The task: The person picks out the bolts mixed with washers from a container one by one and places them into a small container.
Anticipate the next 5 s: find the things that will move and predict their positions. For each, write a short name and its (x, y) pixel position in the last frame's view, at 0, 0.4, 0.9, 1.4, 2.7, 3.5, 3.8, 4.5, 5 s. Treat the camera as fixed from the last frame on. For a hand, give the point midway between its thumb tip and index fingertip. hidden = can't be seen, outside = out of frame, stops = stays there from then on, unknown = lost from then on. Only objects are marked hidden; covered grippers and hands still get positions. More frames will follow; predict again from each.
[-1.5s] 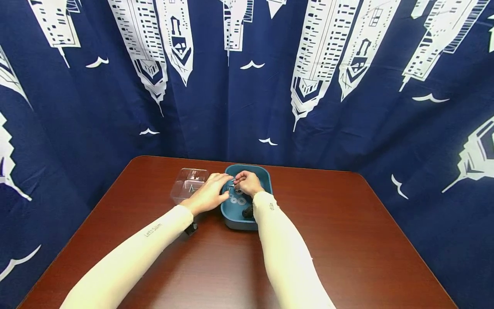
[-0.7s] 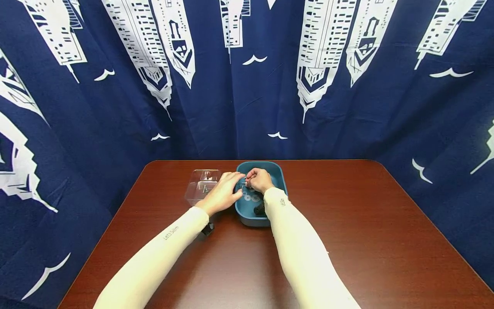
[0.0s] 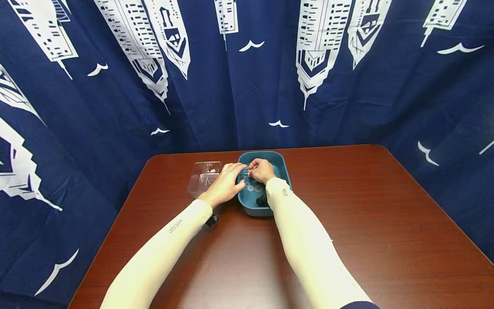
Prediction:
short silver bolt: (248, 175) (249, 174) (248, 172) (250, 170) (251, 162) (241, 158) (236, 158) (223, 160) (218, 161)
left hand: (250, 174) (250, 174) (249, 174) (249, 174) (246, 173) (226, 170) (217, 169) (202, 172) (197, 175)
right hand: (255, 172) (256, 171) (256, 170) (257, 169) (257, 160) (248, 157) (244, 156) (231, 158) (224, 160)

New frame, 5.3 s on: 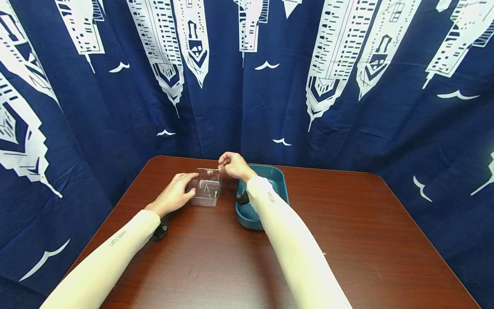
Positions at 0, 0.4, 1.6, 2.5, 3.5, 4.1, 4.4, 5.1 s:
left hand: (202, 182) (203, 182) (203, 182) (202, 181) (219, 178) (234, 177) (240, 178) (251, 180)
right hand: (226, 168) (223, 169) (227, 170) (239, 168) (253, 170) (260, 172) (262, 173) (264, 174)

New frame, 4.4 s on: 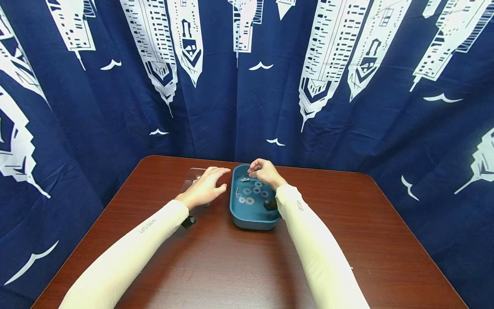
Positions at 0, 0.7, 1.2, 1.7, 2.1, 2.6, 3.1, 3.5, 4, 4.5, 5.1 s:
left hand: (234, 178) (245, 180) stops

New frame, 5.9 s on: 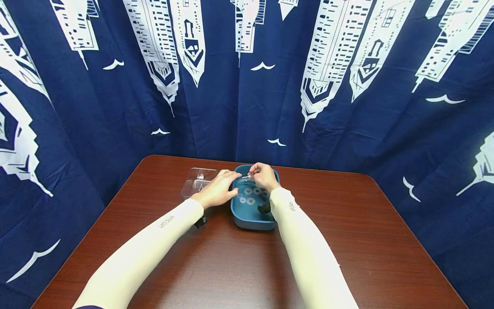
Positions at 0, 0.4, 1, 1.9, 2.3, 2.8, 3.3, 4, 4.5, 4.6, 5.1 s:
long silver bolt: (246, 177) (245, 174) (243, 172) (239, 167) (236, 167) (231, 167) (225, 165) (213, 168) (208, 170) (211, 174) (205, 183)
left hand: (245, 182) (244, 182) (235, 179) (215, 177) (204, 177) (198, 179) stops
right hand: (255, 176) (254, 173) (253, 171) (249, 167) (245, 166) (241, 166) (234, 164) (223, 167) stops

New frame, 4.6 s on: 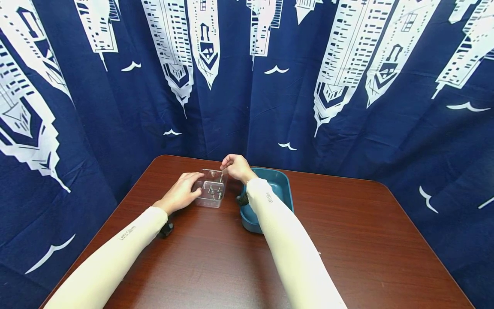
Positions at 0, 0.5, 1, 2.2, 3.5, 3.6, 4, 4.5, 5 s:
long silver bolt: (222, 176) (216, 185) (216, 185) hidden hidden hidden hidden hidden hidden
left hand: (207, 182) (207, 182) (208, 182) (226, 177) (248, 182) (250, 182) (254, 186) stops
right hand: (229, 170) (232, 170) (239, 169) (260, 172) (268, 177) (267, 177) (267, 177) (264, 180) (261, 183)

